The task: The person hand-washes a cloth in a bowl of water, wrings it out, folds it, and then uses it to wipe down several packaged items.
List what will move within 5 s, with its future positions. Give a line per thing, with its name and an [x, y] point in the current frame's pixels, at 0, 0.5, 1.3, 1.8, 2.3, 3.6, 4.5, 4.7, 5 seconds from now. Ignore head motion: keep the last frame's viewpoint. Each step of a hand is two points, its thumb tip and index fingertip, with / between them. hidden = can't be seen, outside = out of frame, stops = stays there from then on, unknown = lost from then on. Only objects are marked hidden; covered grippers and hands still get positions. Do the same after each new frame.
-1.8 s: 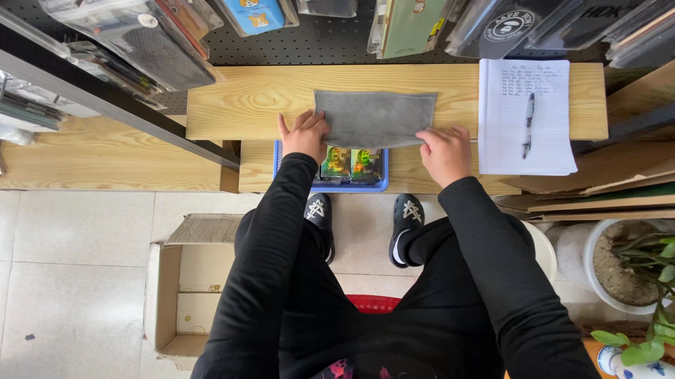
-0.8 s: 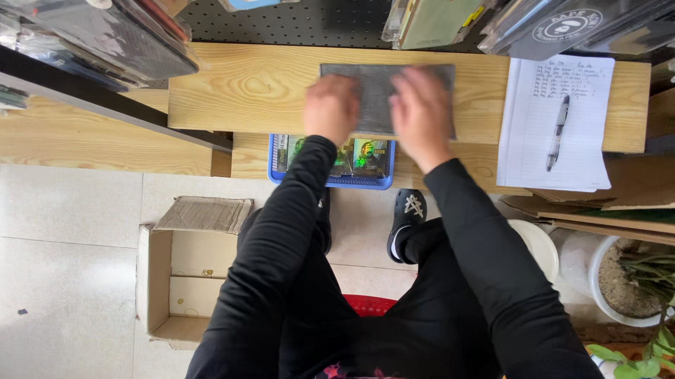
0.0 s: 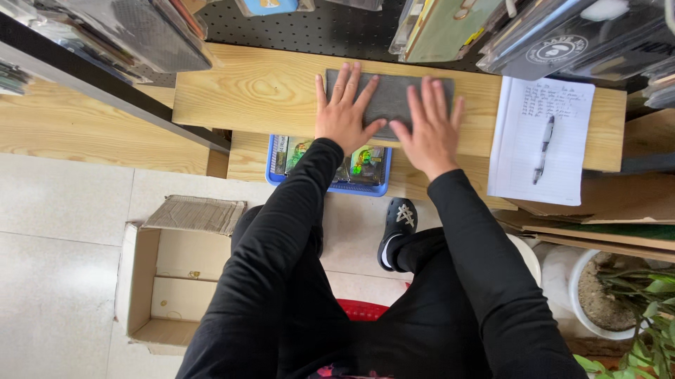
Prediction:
grey cloth: [390, 105] [387, 106] [387, 144] [377, 145] [388, 148] [399, 140] [376, 164] [383, 170] [398, 189]
left hand: [386, 120]/[372, 74] [339, 152]/[352, 114] [321, 116]/[318, 114] [304, 112]/[302, 115] [315, 119]/[314, 122] [387, 163]/[382, 151] [349, 153]/[349, 141] [357, 158]/[359, 144] [381, 198]/[382, 180]
right hand: [395, 118]/[418, 84] [413, 156]/[417, 116] [463, 139]/[474, 129] [469, 137]/[475, 130] [471, 135]/[476, 129] [395, 174]/[409, 145] [413, 163]/[415, 160] [419, 163]/[425, 157] [411, 167]/[420, 155]

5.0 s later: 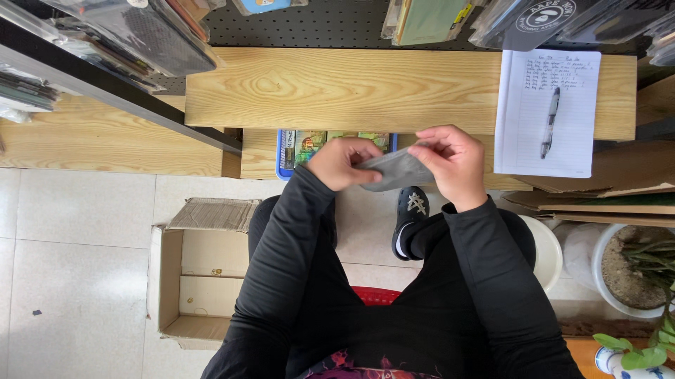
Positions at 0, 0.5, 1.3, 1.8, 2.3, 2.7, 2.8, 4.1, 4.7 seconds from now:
grey cloth: [399, 169] [382, 160] [383, 88] [387, 92] [383, 91] [374, 113] [371, 117] [437, 109] [442, 117]
shiny screen protector box: [309, 144] [309, 144] [309, 144] [309, 144] hidden hidden hidden [312, 147] [361, 183]
left hand: [383, 179]/[382, 161] [375, 141]/[371, 144] [374, 90]/[373, 72] [382, 84]/[367, 51] [336, 53]/[329, 26] [292, 99]/[289, 84] [304, 109]/[297, 96] [320, 147]/[293, 144] [359, 193]/[338, 172]
right hand: [410, 147]/[418, 134] [402, 171]/[399, 158] [392, 86]/[390, 69] [389, 89]/[404, 54] [344, 116]/[359, 73] [346, 141]/[342, 105] [349, 125]/[348, 114] [479, 87]/[457, 80] [476, 92]/[455, 86]

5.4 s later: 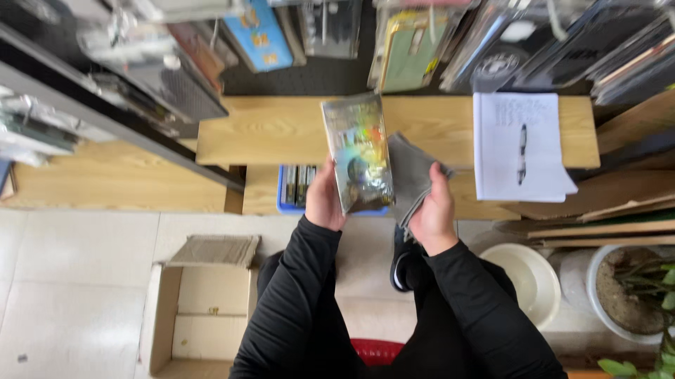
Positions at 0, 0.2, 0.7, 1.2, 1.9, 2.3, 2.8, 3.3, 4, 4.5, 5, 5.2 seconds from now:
grey cloth: [413, 177] [415, 197] [402, 168] [349, 223] [402, 186] [363, 216] [388, 214] [398, 191] [374, 230] [410, 190] [352, 233] [353, 235]
shiny screen protector box: [359, 154] [345, 159] [389, 196] [323, 157] [393, 220] [362, 177] [331, 172] [386, 220] [314, 163] [391, 215] [331, 168] [312, 156]
left hand: [336, 162]/[349, 142] [318, 167]/[346, 152] [394, 209]/[396, 173] [298, 175]/[332, 158] [354, 188]/[367, 170] [333, 183]/[363, 176] [321, 181]/[326, 166] [387, 216]/[392, 191] [305, 174]/[312, 157] [387, 216]/[396, 197] [316, 182]/[334, 163] [295, 171]/[302, 151]
right hand: [437, 166]/[417, 154] [448, 190]/[429, 171] [381, 202]/[397, 149] [346, 260]/[331, 227] [381, 221]/[405, 160] [345, 258]/[348, 204] [418, 206]/[392, 192] [385, 228]/[389, 174] [403, 222]/[369, 201] [395, 225]/[406, 169] [342, 271]/[325, 236] [381, 247]/[360, 225]

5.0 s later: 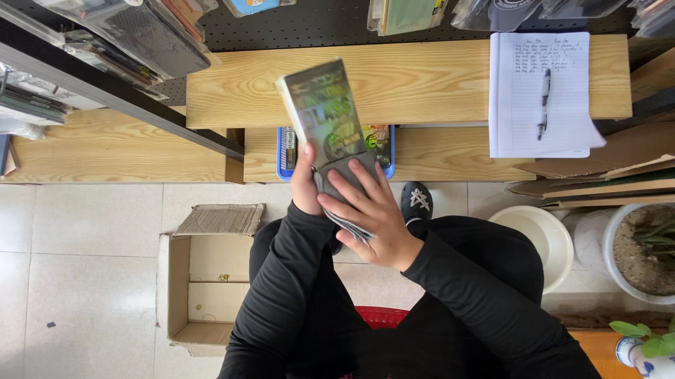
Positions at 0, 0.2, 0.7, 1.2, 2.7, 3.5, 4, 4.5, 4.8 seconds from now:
grey cloth: [348, 195] [351, 197] [413, 174] [449, 146] [379, 189] [437, 141] [372, 191] [443, 133] [399, 138]
shiny screen protector box: [326, 124] [304, 111] [380, 146] [404, 182] [339, 130] [400, 155] [312, 115] [365, 138] [391, 181]
left hand: [308, 140]/[329, 119] [284, 128]/[292, 106] [356, 153]/[375, 139] [379, 174]/[383, 141] [326, 143]/[312, 114] [386, 167]/[361, 125] [304, 132]/[285, 116] [353, 156]/[362, 131] [384, 167]/[391, 139]
right hand: [338, 235]/[319, 198] [381, 209]/[359, 186] [436, 227]/[403, 162] [458, 196]/[445, 124] [395, 214]/[373, 169] [455, 138]/[437, 97] [378, 182]/[370, 151] [462, 138]/[446, 103] [385, 178]/[395, 113]

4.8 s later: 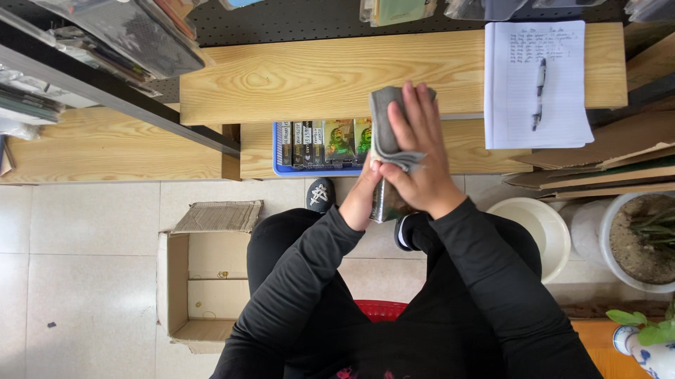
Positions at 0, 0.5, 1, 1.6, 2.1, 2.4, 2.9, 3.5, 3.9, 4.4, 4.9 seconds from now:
grey cloth: [393, 128] [339, 183] [432, 131] [352, 182] [427, 153] [395, 152] [355, 203] [417, 140] [357, 198] [441, 139] [369, 159]
shiny screen protector box: [387, 174] [321, 119] [384, 154] [350, 129] [363, 144] [377, 158] [330, 122] [384, 159] [326, 124] [353, 142] [361, 146]
left hand: [379, 159]/[386, 131] [301, 127]/[334, 111] [398, 162]/[367, 120] [330, 140]/[330, 120] [351, 138]/[339, 112] [372, 152]/[362, 121] [323, 131]/[305, 109] [404, 176]/[365, 125] [326, 134]/[302, 109] [336, 147]/[356, 125] [344, 139]/[373, 134]
right hand: [380, 170]/[389, 104] [342, 217]/[325, 177] [447, 152]/[422, 118] [365, 226]/[335, 185] [465, 152]/[427, 121] [399, 187]/[372, 140] [380, 231]/[335, 200] [436, 169]/[398, 124] [371, 236]/[333, 199] [492, 122]/[438, 103] [350, 196]/[351, 141]

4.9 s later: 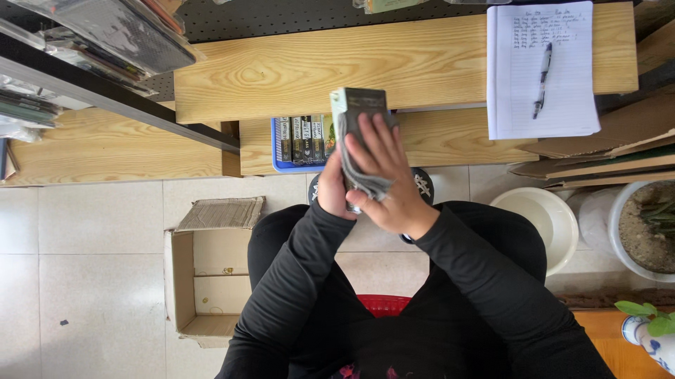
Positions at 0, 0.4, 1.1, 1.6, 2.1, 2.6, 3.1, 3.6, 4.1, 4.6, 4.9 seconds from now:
grey cloth: [364, 156] [338, 187] [401, 162] [406, 164] [373, 189] [403, 162] [382, 186] [372, 188] [396, 168] stops
shiny screen protector box: [356, 142] [312, 123] [331, 163] [330, 173] [281, 158] [337, 176] [295, 175] [278, 162] [318, 147] [368, 198] [368, 200]
left hand: [339, 135]/[369, 129] [281, 122]/[325, 107] [364, 171]/[322, 112] [364, 181]/[312, 130] [332, 163]/[273, 125] [378, 173]/[319, 144] [348, 174]/[303, 152] [331, 171]/[275, 152] [326, 165]/[315, 117] [398, 216]/[393, 154] [399, 212]/[393, 165]
right hand: [346, 194]/[345, 137] [335, 223]/[313, 187] [425, 151]/[387, 128] [430, 156]/[389, 131] [404, 170]/[365, 154] [431, 147]/[388, 131] [412, 172]/[386, 147] [410, 169]/[377, 149] [426, 138]/[381, 125] [430, 226]/[383, 177] [422, 228]/[379, 177]

